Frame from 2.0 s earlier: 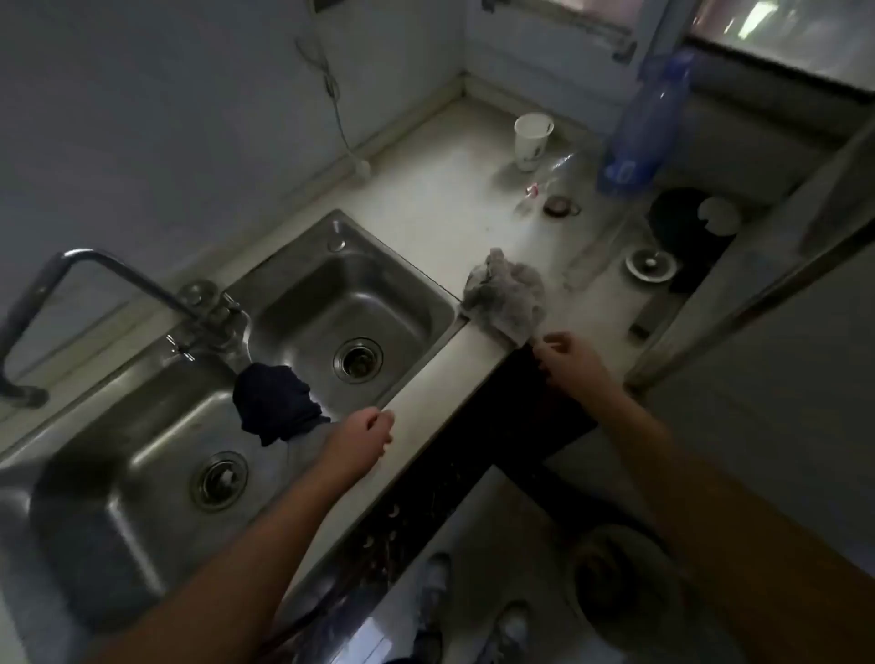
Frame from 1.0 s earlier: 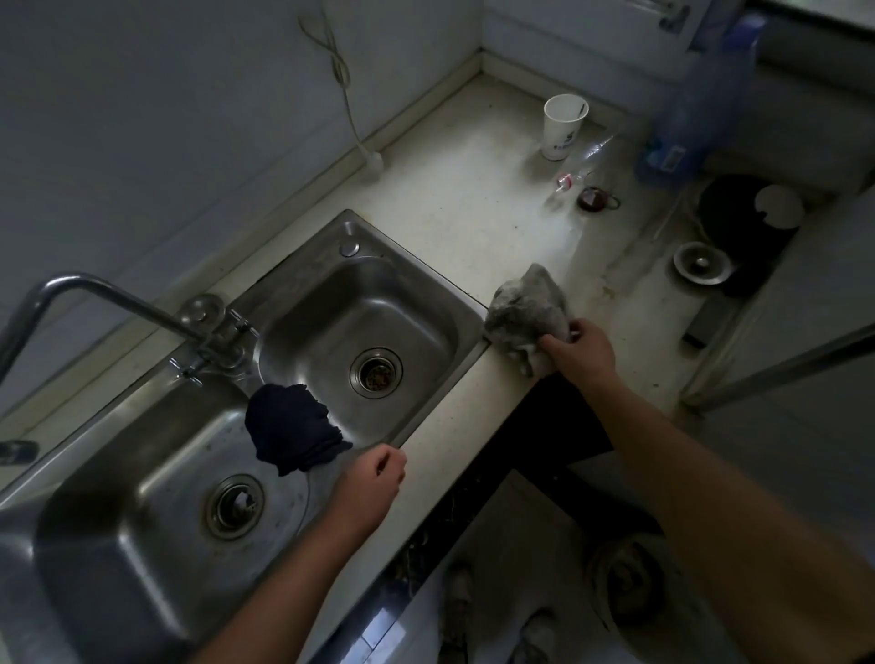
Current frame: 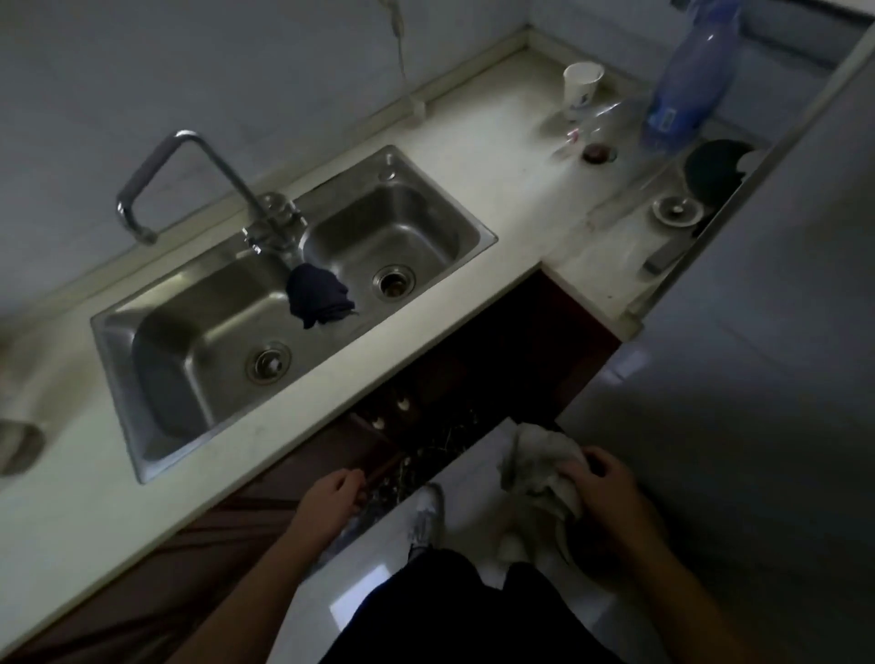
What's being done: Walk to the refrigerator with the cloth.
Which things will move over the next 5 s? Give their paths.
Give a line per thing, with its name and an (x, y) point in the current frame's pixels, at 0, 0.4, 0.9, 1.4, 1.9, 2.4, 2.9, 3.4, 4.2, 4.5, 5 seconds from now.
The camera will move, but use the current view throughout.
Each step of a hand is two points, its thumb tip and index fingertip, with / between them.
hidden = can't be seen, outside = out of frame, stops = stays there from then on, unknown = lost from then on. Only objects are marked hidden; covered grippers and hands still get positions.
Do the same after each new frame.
grey cleaning cloth: (541, 465) (482, 525) outside outside outside outside outside outside outside hidden hidden
left hand: (354, 477)/(363, 496) (278, 616)/(296, 631) outside outside outside outside outside outside outside unknown
right hand: (562, 463)/(562, 463) (497, 503)/(500, 499) (241, 625)/(251, 621) (157, 627)/(175, 613) outside outside outside outside outside unknown

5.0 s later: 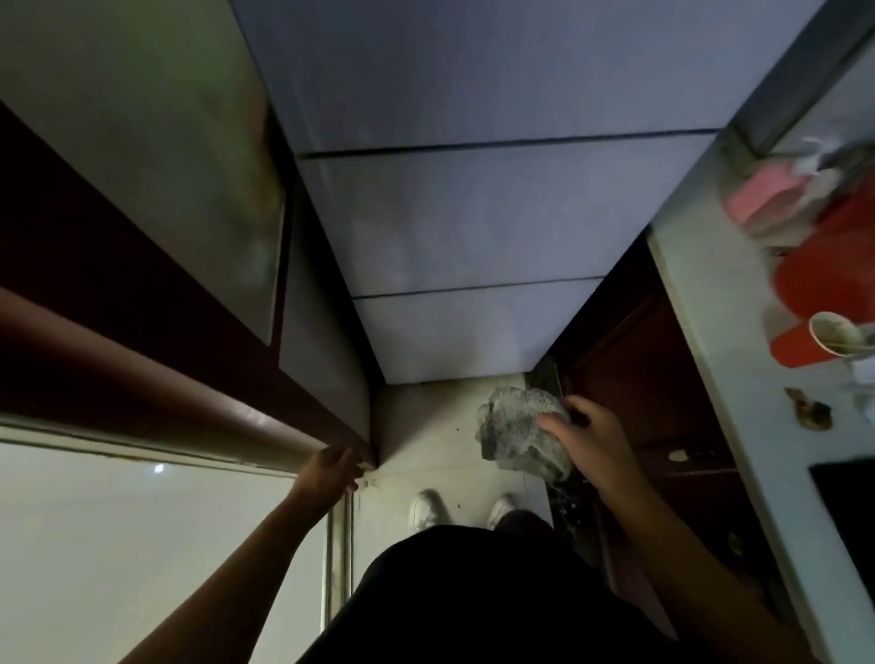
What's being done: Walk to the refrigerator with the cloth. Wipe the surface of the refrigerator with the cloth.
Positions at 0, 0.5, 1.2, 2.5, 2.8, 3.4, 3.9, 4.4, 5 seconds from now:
grey cleaning cloth: (522, 430) (525, 92) hidden hidden hidden outside hidden hidden hidden
left hand: (351, 455)/(363, 471) (326, 277)/(341, 300) outside unknown
right hand: (536, 418)/(543, 420) (558, 38)/(566, 22) unknown

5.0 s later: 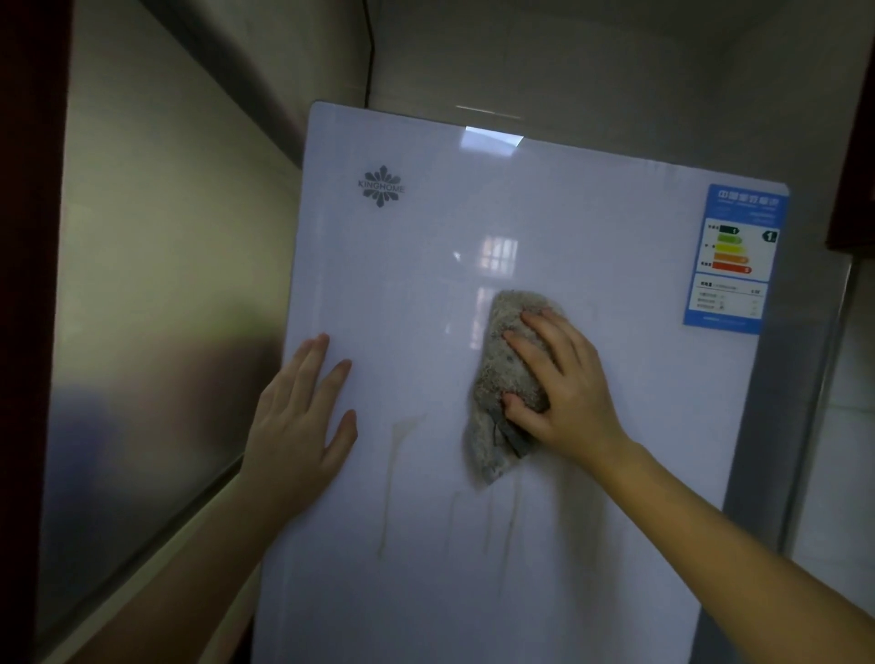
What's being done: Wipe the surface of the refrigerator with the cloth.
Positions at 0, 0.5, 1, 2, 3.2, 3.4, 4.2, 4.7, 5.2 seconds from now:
grey cleaning cloth: (507, 383) (433, 331) (525, 409) (603, 367) (557, 323) (508, 248) (405, 219) (424, 476) (397, 456)
left hand: (349, 409)/(337, 361) (346, 405)/(338, 358) (350, 408)/(339, 361) (427, 393)/(414, 342) (384, 354)/(374, 312) (355, 348)/(345, 308) (354, 353)/(349, 309) (352, 377)/(344, 332) (331, 483)/(329, 440)
right hand: (506, 384)/(513, 328) (433, 336)/(440, 278) (528, 404)/(531, 351) (602, 371)/(604, 308) (556, 323)/(569, 260) (507, 252)/(528, 187) (400, 220)/(404, 144) (419, 479)/(419, 417) (394, 457)/(401, 392)

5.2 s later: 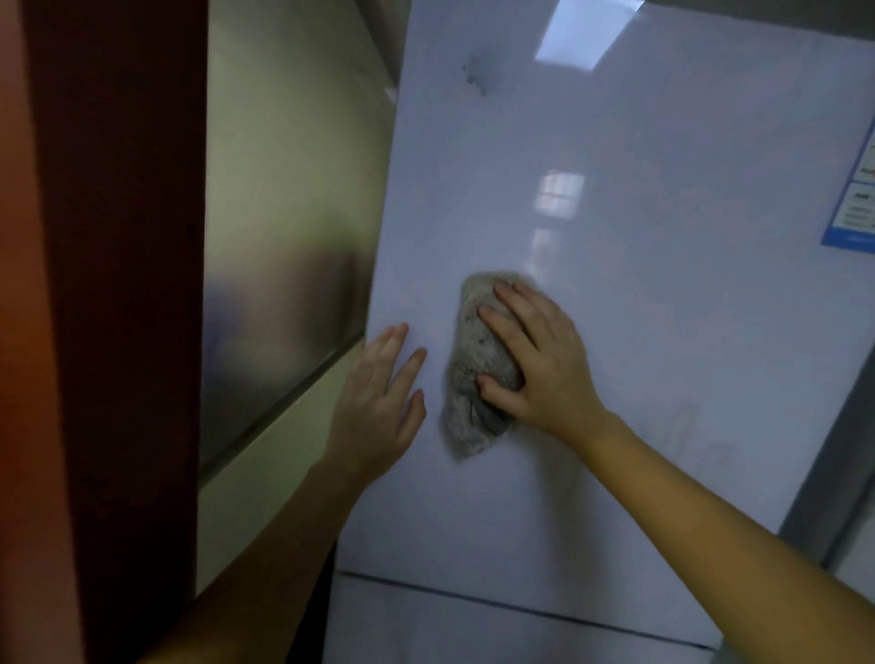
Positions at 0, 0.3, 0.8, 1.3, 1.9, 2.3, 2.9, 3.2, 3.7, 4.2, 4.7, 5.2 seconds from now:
grey cleaning cloth: (483, 363) (506, 458) (471, 433) (474, 424) (568, 456) (616, 452) (677, 466) (655, 497) (645, 480) (732, 485) (615, 484) (520, 496)
left hand: (417, 384)/(416, 345) (417, 389)/(416, 352) (417, 376)/(414, 347) (427, 367)/(423, 334) (485, 352)/(485, 311) (489, 357)/(486, 312) (533, 366)/(527, 324) (534, 369)/(528, 323) (535, 370)/(526, 322) (532, 372)/(524, 325) (457, 375)/(461, 334) (458, 377)/(463, 333)
right hand: (479, 364)/(490, 301) (502, 461)/(498, 403) (467, 436)/(472, 377) (470, 424)/(480, 368) (565, 453)/(577, 398) (609, 450)/(619, 395) (670, 460)/(686, 408) (644, 497)/(652, 441) (636, 478)/(646, 422) (722, 482)/(736, 427) (609, 483)/(608, 428) (515, 491)/(507, 443)

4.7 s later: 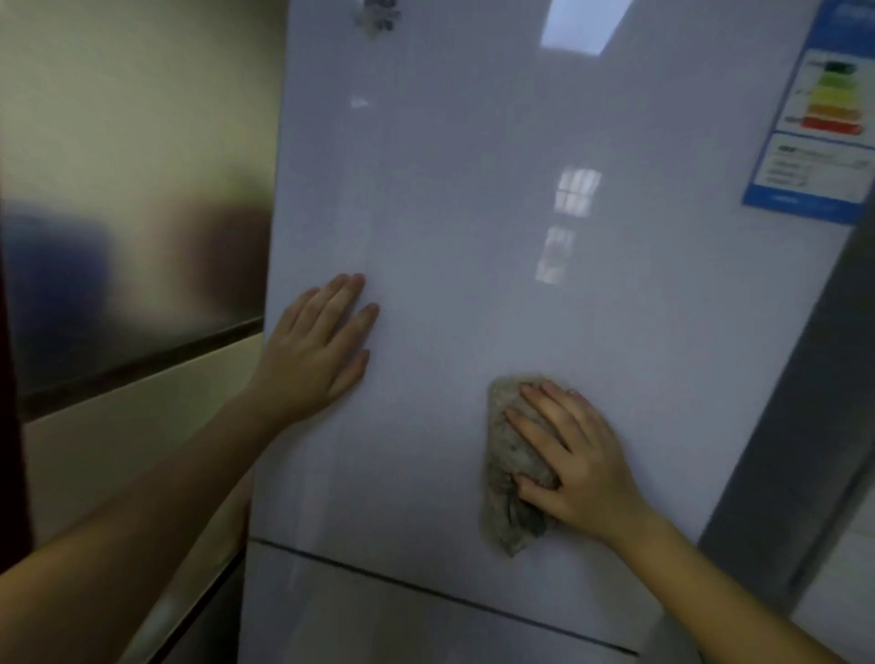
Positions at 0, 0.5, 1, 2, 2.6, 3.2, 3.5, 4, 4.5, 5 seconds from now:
grey cleaning cloth: (518, 463) (419, 469) (379, 485) (461, 480) (483, 475) (612, 499) (658, 416) (593, 575) (552, 565) (438, 528)
left hand: (360, 340)/(364, 296) (363, 342)/(367, 296) (347, 347)/(355, 307) (347, 358)/(353, 313) (383, 367)/(383, 322) (437, 361)/(434, 322) (439, 363)/(435, 322) (430, 387)/(428, 344) (371, 407)/(372, 367) (338, 412)/(344, 371)
right hand: (515, 462)/(516, 403) (418, 464)/(412, 414) (382, 479)/(374, 428) (468, 482)/(486, 427) (478, 477)/(507, 422) (616, 494)/(657, 455) (663, 407)/(715, 376) (582, 576)/(627, 540) (545, 566)/(587, 528) (441, 535)/(465, 486)

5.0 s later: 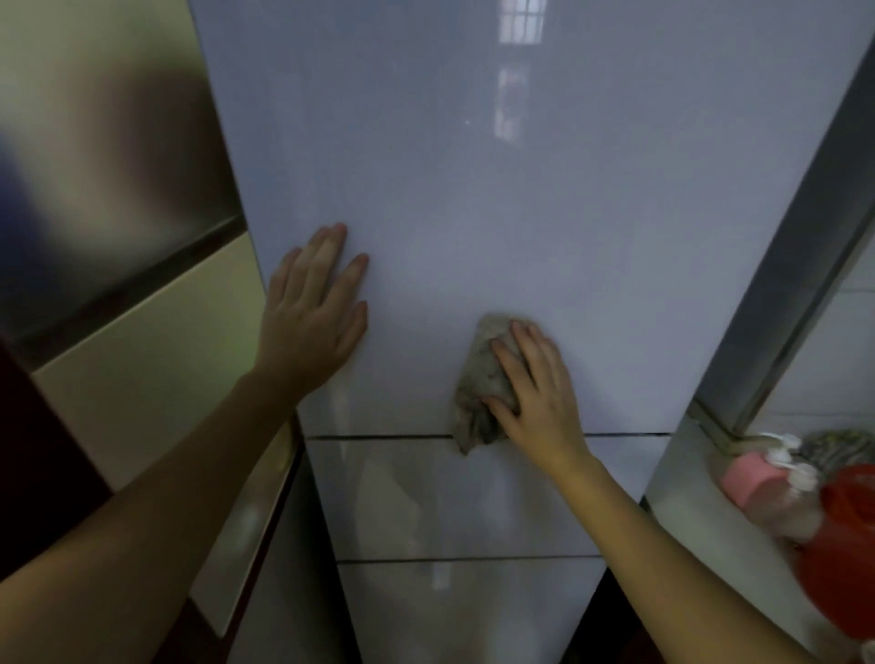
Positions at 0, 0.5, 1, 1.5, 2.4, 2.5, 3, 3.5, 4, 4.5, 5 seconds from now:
grey cleaning cloth: (485, 381) (445, 355) (447, 411) (402, 369) (423, 417) (409, 397) (383, 440) (353, 389) (420, 265) outside outside
left hand: (359, 296)/(352, 250) (339, 310)/(328, 265) (326, 320)/(315, 278) (325, 323)/(315, 279) (321, 377)/(307, 339) (328, 387)/(309, 347) (318, 422)/(297, 389) (300, 391)/(279, 355) (309, 287)/(286, 246) (296, 99)/(273, 35) (300, 67)/outside
right hand: (489, 386)/(503, 336) (443, 357)/(453, 304) (451, 407)/(435, 364) (403, 372)/(398, 321) (424, 411)/(408, 368) (410, 391)/(398, 343) (384, 433)/(367, 397) (353, 383)/(335, 343) (421, 260)/(422, 197) outside outside

